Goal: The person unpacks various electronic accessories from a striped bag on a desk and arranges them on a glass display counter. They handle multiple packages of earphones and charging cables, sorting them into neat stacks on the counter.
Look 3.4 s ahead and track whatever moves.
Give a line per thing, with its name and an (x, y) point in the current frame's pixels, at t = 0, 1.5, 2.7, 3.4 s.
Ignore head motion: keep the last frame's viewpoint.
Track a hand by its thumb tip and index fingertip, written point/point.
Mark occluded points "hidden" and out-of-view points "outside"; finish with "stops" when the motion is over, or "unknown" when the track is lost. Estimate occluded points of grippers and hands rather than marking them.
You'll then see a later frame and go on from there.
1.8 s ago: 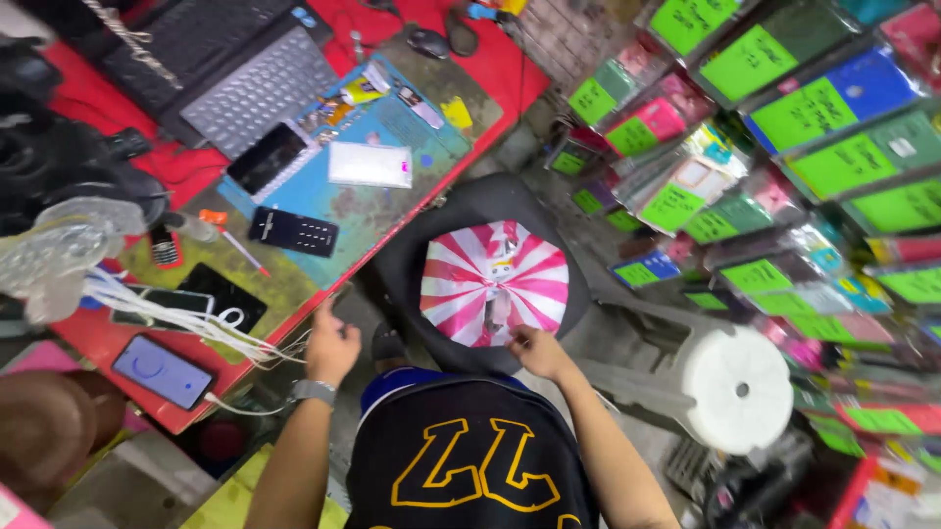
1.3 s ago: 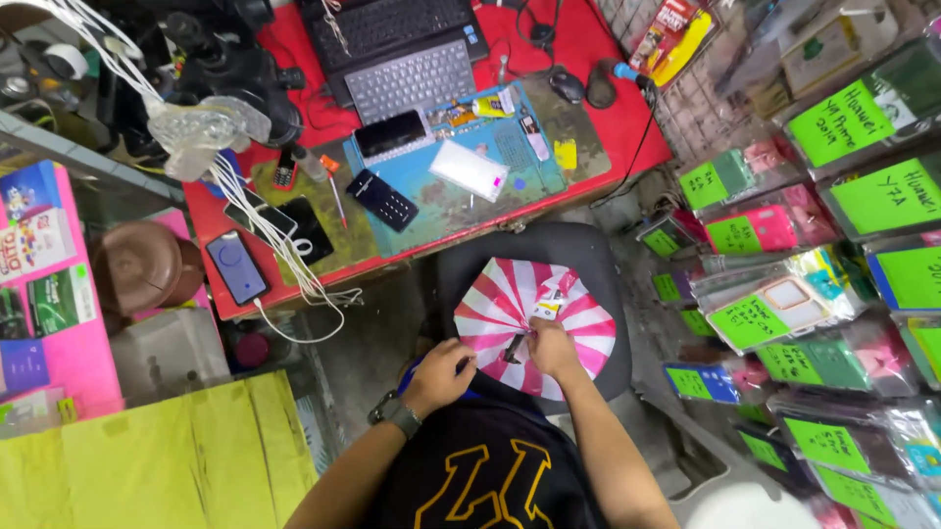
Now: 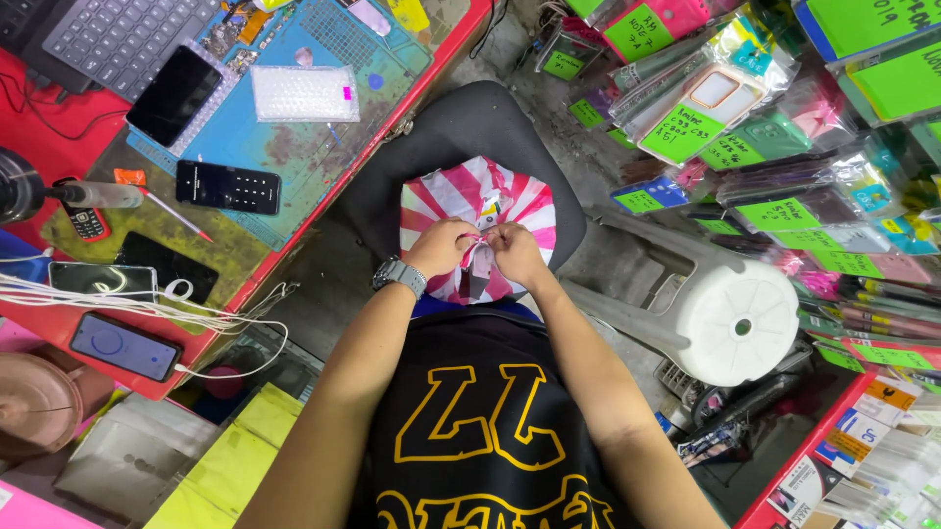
pink and white striped plastic bag: (478, 228) (482, 222) (474, 236) (489, 244)
left hand: (471, 240)/(477, 237) (492, 272)/(482, 280) (385, 218)/(394, 234) (421, 254)/(422, 229)
right hand: (489, 236)/(485, 240) (477, 253)/(479, 259) (580, 235)/(568, 244) (599, 229)/(611, 250)

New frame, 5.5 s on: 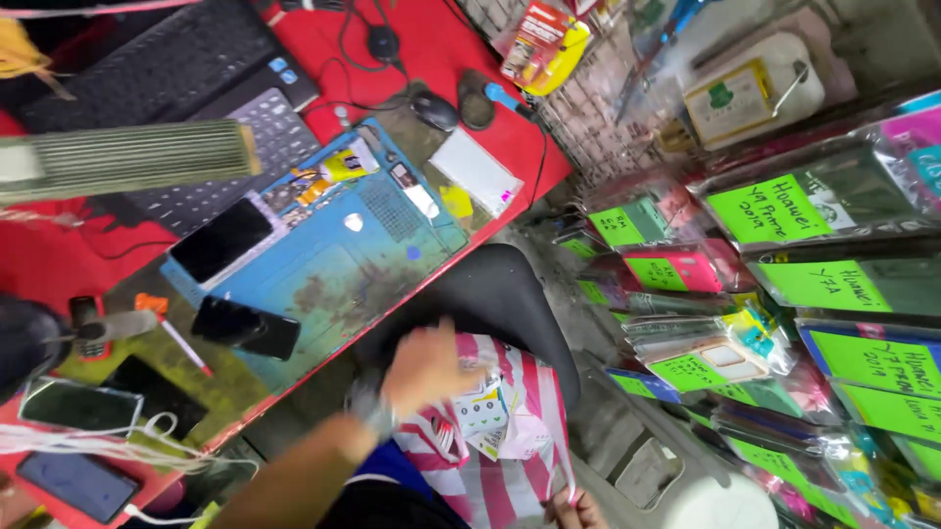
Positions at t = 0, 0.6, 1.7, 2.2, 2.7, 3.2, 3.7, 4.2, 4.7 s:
pink and white striped plastic bag: (485, 426) (469, 449) (360, 252) (346, 274) stops
white plastic stool: (723, 507) (723, 507) (723, 507) (723, 507) (723, 507) (708, 527) outside outside outside
black padded chair: (493, 316) (493, 316) (493, 316) (493, 316) (493, 316) (493, 316) (493, 316) (493, 316) (499, 387)
left hand: (490, 372)/(447, 334) (291, 493)/(289, 501) (145, 384)/(152, 347) (315, 506)/(295, 508) (309, 498)/(302, 483) outside outside outside outside
right hand: (560, 494)/(554, 511) (659, 487)/(656, 474) (482, 204)/(502, 158) (514, 508)/(515, 510) (637, 504)/(647, 502) outside outside outside (456, 517)/(455, 488)

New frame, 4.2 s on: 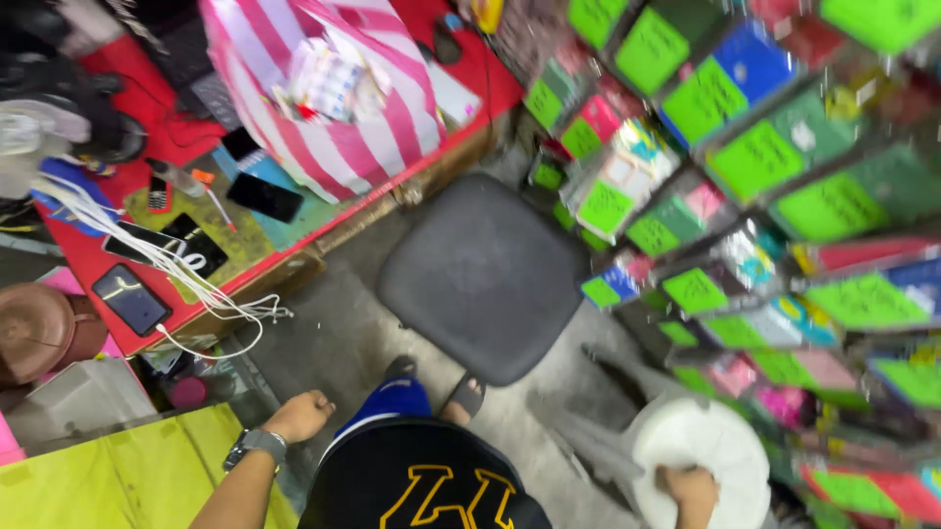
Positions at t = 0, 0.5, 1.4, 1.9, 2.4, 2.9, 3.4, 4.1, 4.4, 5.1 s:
pink and white striped plastic bag: (331, 91) (331, 91) (337, 69) (345, 91) (348, 100) (349, 115) stops
white plastic stool: (700, 467) (638, 411) (314, 116) hidden hidden hidden hidden hidden hidden hidden
black padded chair: (484, 276) (473, 273) (409, 114) stops
stack of earphone packages: (326, 81) (326, 81) (326, 81) (326, 81) (317, 75) (314, 84) (334, 45) (255, 49) (243, 95) (156, 152)
yellow earphone package: hidden hidden hidden hidden hidden hidden hidden (239, 26) (228, 73) (123, 135)
left hand: (333, 404)/(329, 412) (283, 314)/(292, 316) (196, 73)/(212, 44) (188, 71)/(183, 21) (189, 59)/(191, 23) (170, 76)/(180, 57) (136, 5)/outside (215, 97)/(213, 55) (197, 99)/(250, 84) (119, 142)/(159, 135)
right hand: (658, 466)/(697, 473) (423, 363)/(426, 347) (303, 182)/(305, 181) (332, 122)/(365, 122) (302, 60)/(343, 54) (304, 82)/(338, 72) (332, 72)/(358, 54) (249, 18)/outside (245, 40)/(247, 38) (137, 103)/(151, 108)

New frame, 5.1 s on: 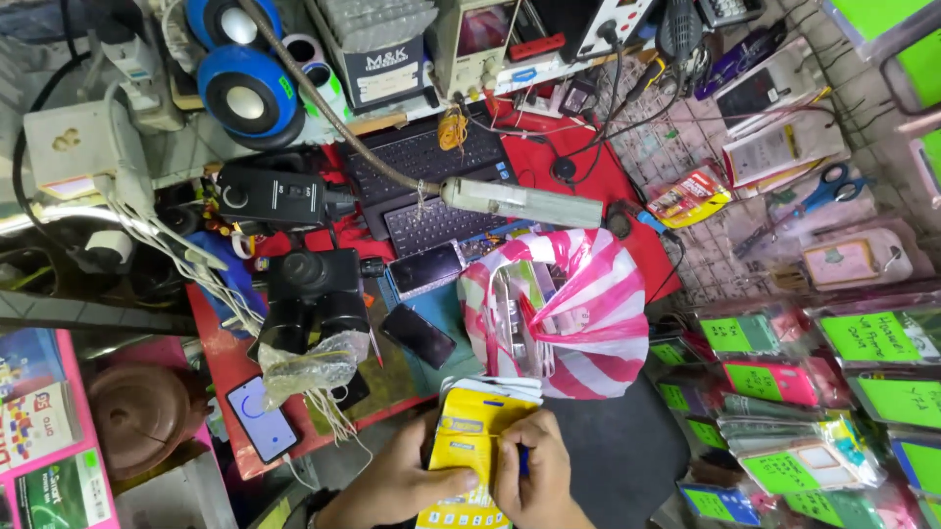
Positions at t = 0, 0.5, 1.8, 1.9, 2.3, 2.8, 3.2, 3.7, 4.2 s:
stack of earphone packages: (473, 453) outside outside outside outside outside outside outside outside
yellow earphone package: (470, 458) outside outside outside outside outside outside outside outside
left hand: (473, 476)/(478, 432) outside outside outside unknown
right hand: (509, 446)/(509, 439) (570, 451)/(566, 463) (273, 516)/(268, 503) (318, 453)/(313, 447) (395, 374)/(394, 369) (376, 400)/(382, 396) outside outside outside

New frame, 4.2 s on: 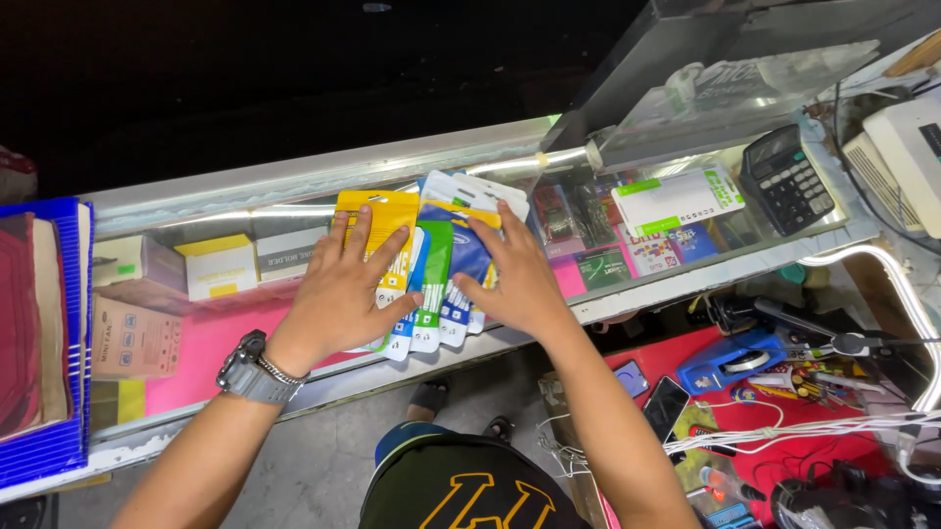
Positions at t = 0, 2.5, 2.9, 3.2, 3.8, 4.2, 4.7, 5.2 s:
stack of earphone packages: (431, 272) (430, 297) stops
wire hook with green earphone packages: hidden hidden (515, 54) (227, 234) (237, 216) (238, 223) (239, 238) (223, 231)
yellow earphone package: (370, 262) hidden (341, 280) (341, 280) (329, 276) (370, 229) (360, 226) (336, 203)
right hand: (457, 287)/(469, 219) (561, 244)/(570, 228) (569, 251)/(574, 234) (576, 258)/(579, 246) (326, 309)/(376, 211) (391, 240)/(415, 166) (389, 215)/(381, 181) (359, 224)/(361, 184)

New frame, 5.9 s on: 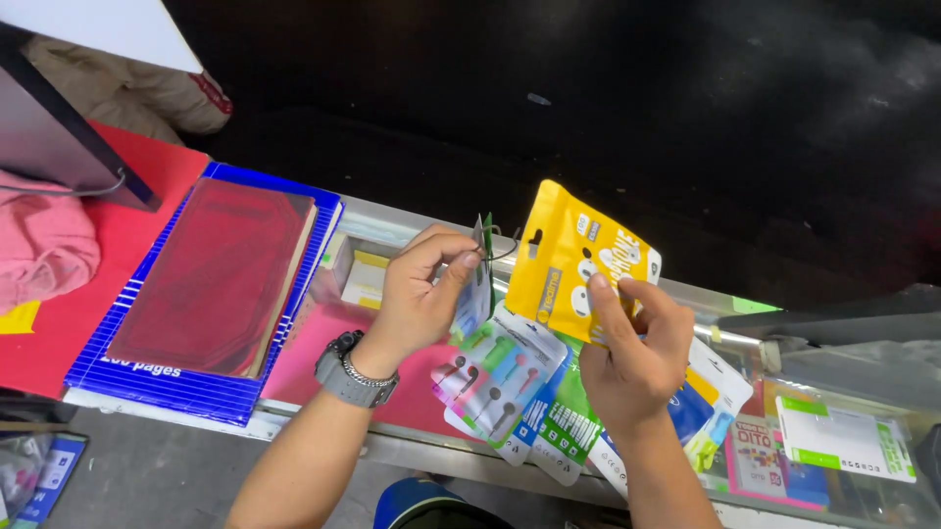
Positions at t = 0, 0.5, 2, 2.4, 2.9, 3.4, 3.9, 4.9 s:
wire hook with green earphone packages: (478, 279) (462, 259) (488, 289) (469, 277) (468, 273) (476, 282) (483, 287) (489, 302)
yellow earphone package: (582, 269) (472, 241) (502, 264) (481, 258) (476, 254) (487, 261) (495, 272) hidden
pastel multicolor package with earbud pictures: (496, 373) (496, 373) (567, 269) (485, 273) (481, 270) (490, 289) (498, 295) hidden
white package with bright color blocks: hidden hidden (490, 376) (490, 376) (505, 370) (558, 340) (584, 350) (519, 309)
left hand: (475, 252)/(482, 253) (446, 234)/(460, 238) (485, 267)/(495, 274) (455, 245)/(469, 249) (454, 245)/(467, 248) (459, 250)/(468, 254) (474, 263)/(481, 267) (488, 273)/(499, 278)
right hand: (615, 301)/(586, 275) (516, 383)/(550, 329) (577, 308)/(546, 293) (540, 349)/(564, 316) (530, 372)/(552, 348) (585, 334)/(593, 323) (605, 325)/(609, 318) (535, 282)/(532, 281)

